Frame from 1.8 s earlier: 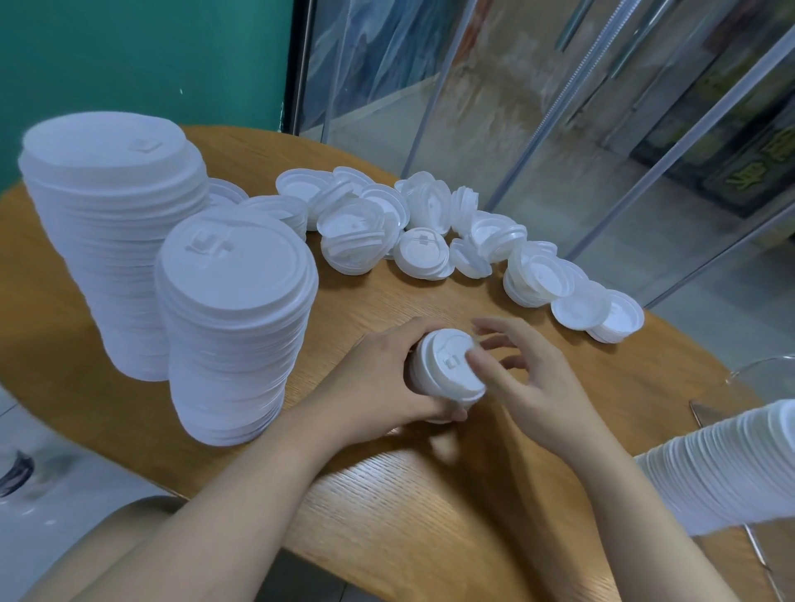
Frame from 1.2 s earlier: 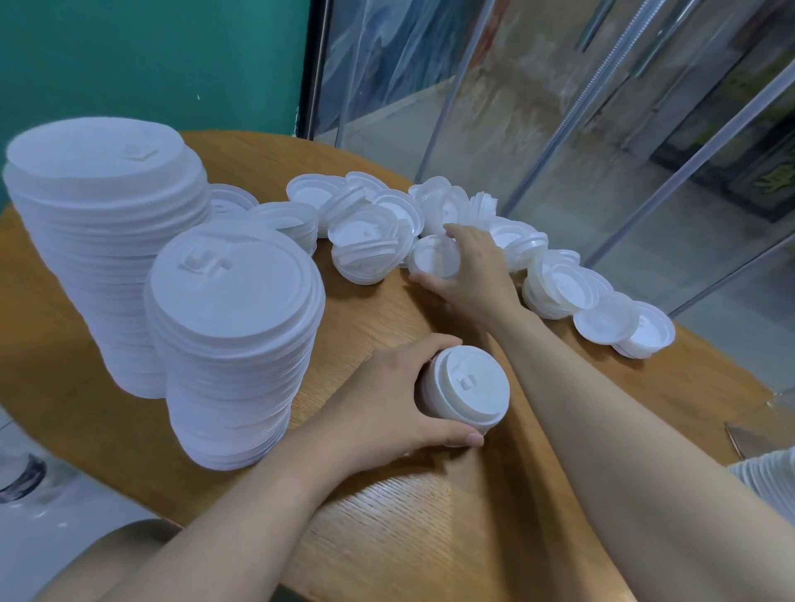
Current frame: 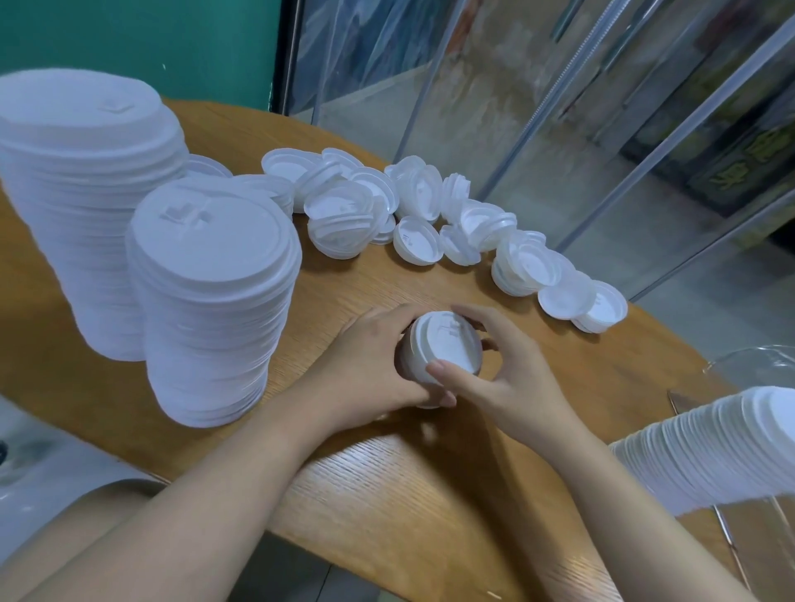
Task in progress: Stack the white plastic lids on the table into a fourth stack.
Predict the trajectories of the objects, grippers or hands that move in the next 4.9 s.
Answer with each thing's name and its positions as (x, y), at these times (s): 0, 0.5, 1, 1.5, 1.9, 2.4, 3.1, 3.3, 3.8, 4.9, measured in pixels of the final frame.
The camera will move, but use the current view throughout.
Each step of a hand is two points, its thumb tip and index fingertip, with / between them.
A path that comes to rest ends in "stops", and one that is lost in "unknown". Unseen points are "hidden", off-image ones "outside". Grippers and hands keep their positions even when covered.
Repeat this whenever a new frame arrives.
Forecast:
white plastic lid: (534, 263) (534, 263) (536, 265) (536, 294) (512, 311) (495, 327) (472, 335) (465, 341) stops
left hand: (455, 406)/(449, 316) (464, 407)/(453, 312) (465, 405)/(456, 313) (469, 406)/(459, 320) (465, 409)/(459, 327) (465, 409)/(458, 328) (464, 405)/(459, 324) (465, 405)/(455, 325) stops
right hand: (430, 368)/(441, 312) (460, 328)/(458, 299) (526, 294)/(525, 274) (522, 318)/(525, 304) (511, 316)/(531, 293) (471, 343)/(502, 309) (470, 355)/(470, 309) (464, 365)/(460, 314) (510, 315)/(507, 306) (498, 291)/(500, 294)

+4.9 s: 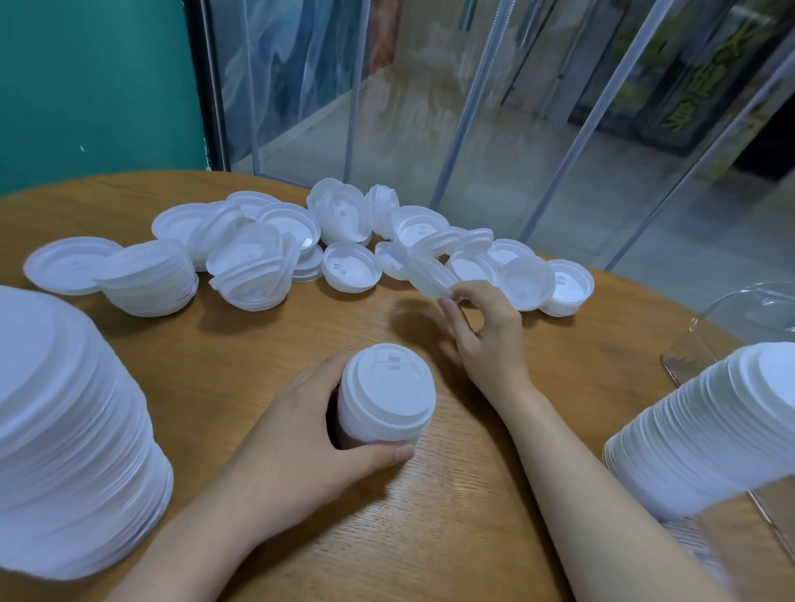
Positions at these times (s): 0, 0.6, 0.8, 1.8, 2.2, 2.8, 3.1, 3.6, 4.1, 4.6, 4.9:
short stack of white lids: (384, 398) (384, 400) (384, 401) (385, 401) (384, 396) (359, 380) stops
white plastic lid: (432, 276) (425, 306) (433, 299) (428, 309) (416, 276) (366, 353) stops
white plastic lid: hidden hidden hidden hidden (412, 318) (412, 318) (412, 318) (423, 310) (420, 303) (413, 324) (419, 306)
left hand: (412, 458)/(392, 366) (409, 459)/(391, 365) (410, 458)/(393, 367) (412, 456)/(393, 363) (414, 451)/(389, 360) (397, 422)/(360, 346) (396, 429)/(357, 339) (405, 418)/(363, 325) (400, 416)/(362, 332) stops
right hand: (444, 301)/(447, 303) (418, 328)/(456, 321) (428, 313)/(460, 322) (412, 332)/(442, 283) (408, 294)/(420, 257) (369, 389)/(357, 319) (373, 385)/(357, 316) (415, 346)/(418, 309) (432, 302)/(427, 287) (402, 354)/(413, 305) (407, 330)/(423, 285)

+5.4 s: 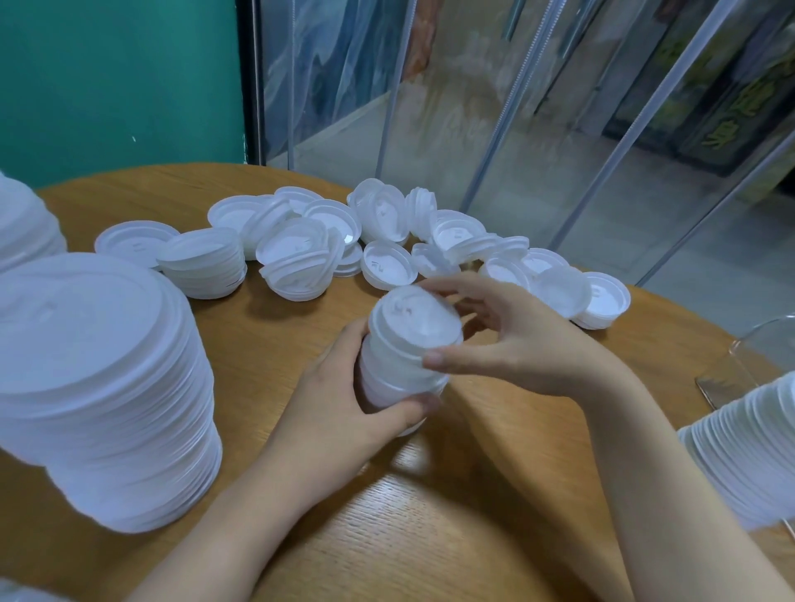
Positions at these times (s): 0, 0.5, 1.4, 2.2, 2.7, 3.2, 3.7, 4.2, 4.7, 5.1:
white plastic lid: (416, 321) (408, 346) (418, 347) (411, 347) (410, 346) (411, 346) (410, 346) hidden hidden hidden
white plastic lid: (504, 273) (504, 273) (506, 291) (487, 293) (506, 292) (501, 296) (475, 279) (412, 338) stops
left hand: (436, 410)/(404, 327) (443, 413)/(401, 317) (453, 421)/(397, 297) (441, 412)/(410, 318) (446, 409)/(407, 316) (439, 410)/(409, 319) (440, 409)/(409, 317) (439, 406)/(405, 321) (443, 411)/(407, 323) (443, 412)/(406, 320)
right hand: (423, 359)/(416, 289) (419, 393)/(402, 314) (493, 314)/(497, 307) (477, 314)/(492, 316) (502, 301)/(529, 258) (475, 312)/(516, 272) (456, 298)/(490, 253) (418, 376)/(402, 305) (427, 365)/(406, 297) (464, 329)/(487, 299)

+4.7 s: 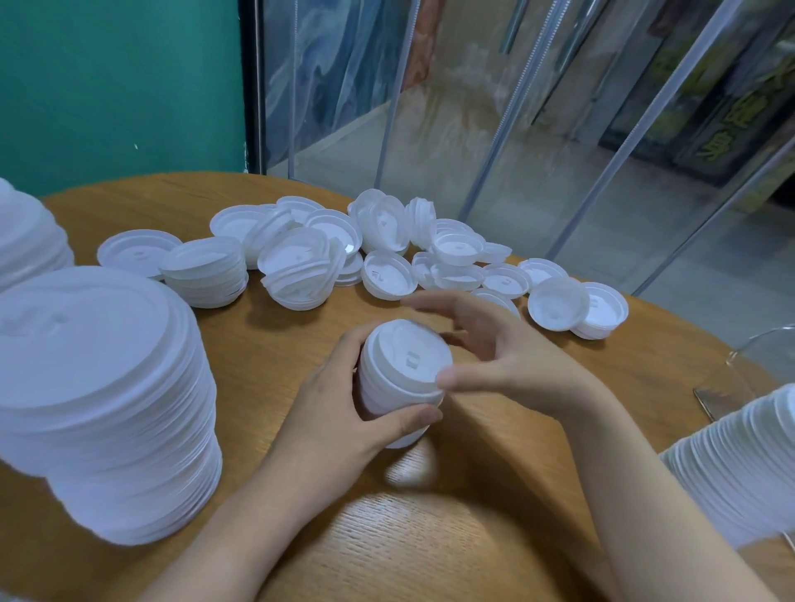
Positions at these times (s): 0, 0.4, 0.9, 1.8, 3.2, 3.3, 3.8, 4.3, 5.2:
white plastic lid: (496, 305) (490, 315) (480, 317) (490, 330) (517, 329) (514, 334) (519, 325) (453, 349) (419, 364)
right hand: (428, 376)/(406, 308) (464, 338)/(486, 309) (466, 331)/(465, 321) (490, 348)/(490, 325) (515, 334)/(532, 300) (506, 336)/(523, 309) (490, 339)/(531, 310) (437, 373)/(460, 314) (497, 338)/(487, 310)

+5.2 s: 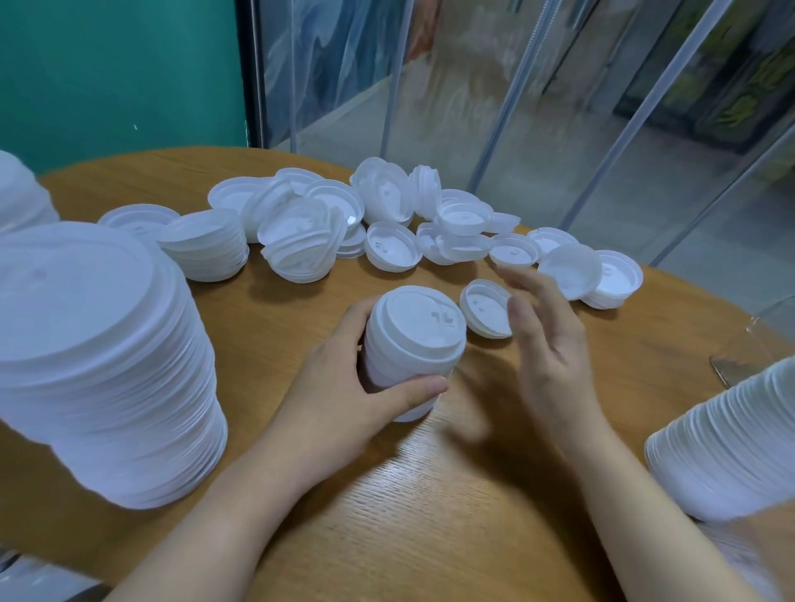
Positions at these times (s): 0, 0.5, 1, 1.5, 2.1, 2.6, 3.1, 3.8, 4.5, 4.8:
white plastic lid: (488, 308) (486, 306) (530, 287) (506, 310) (524, 280) (437, 314) (430, 319) stops
white plastic lid: hidden hidden (492, 316) (492, 316) (492, 316) (492, 316) (492, 316) (492, 316) (501, 308) (508, 328)
left hand: (447, 393)/(414, 305) (448, 391)/(416, 304) (448, 392)/(417, 302) (447, 393)/(419, 306) (472, 401)/(421, 277) (464, 388)/(420, 295) (457, 392)/(419, 294) stops
right hand: (504, 303)/(494, 276) (493, 335)/(491, 330) (507, 308)/(539, 289) (484, 331)/(518, 291) (506, 304)/(531, 274) (437, 347)/(438, 283) (434, 353)/(427, 293) (483, 309)/(466, 282) (528, 303)/(512, 303) (528, 302)/(516, 299)

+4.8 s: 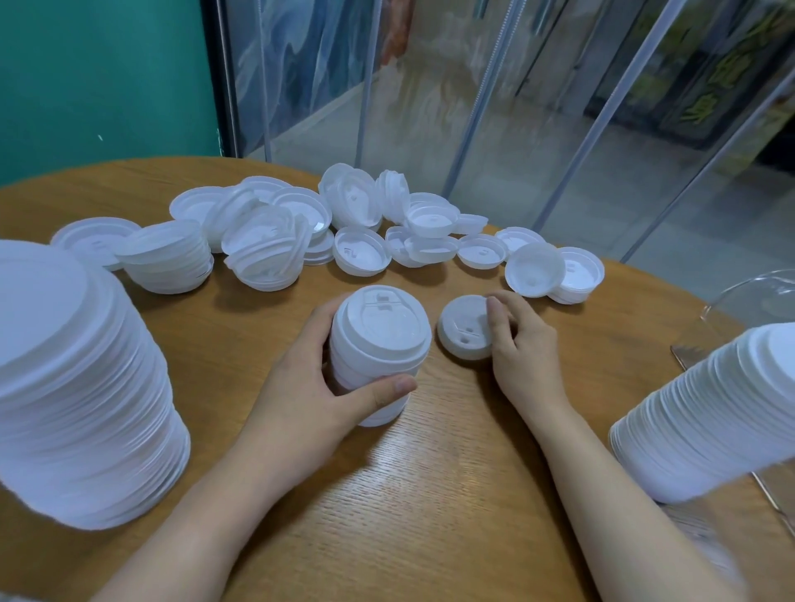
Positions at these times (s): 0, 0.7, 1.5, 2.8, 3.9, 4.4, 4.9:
white plastic lid: (470, 326) (467, 304) (348, 317) (367, 309) (380, 312) hidden hidden
white plastic lid: (431, 218) (431, 218) (431, 218) (440, 247) (440, 259) (387, 305) (382, 311)
right hand: (493, 300)/(481, 298) (448, 311)/(464, 293) (361, 349)/(383, 287) (448, 242)/(457, 258) (436, 272)/(442, 235) (386, 337)/(389, 274) (381, 358)/(387, 273)

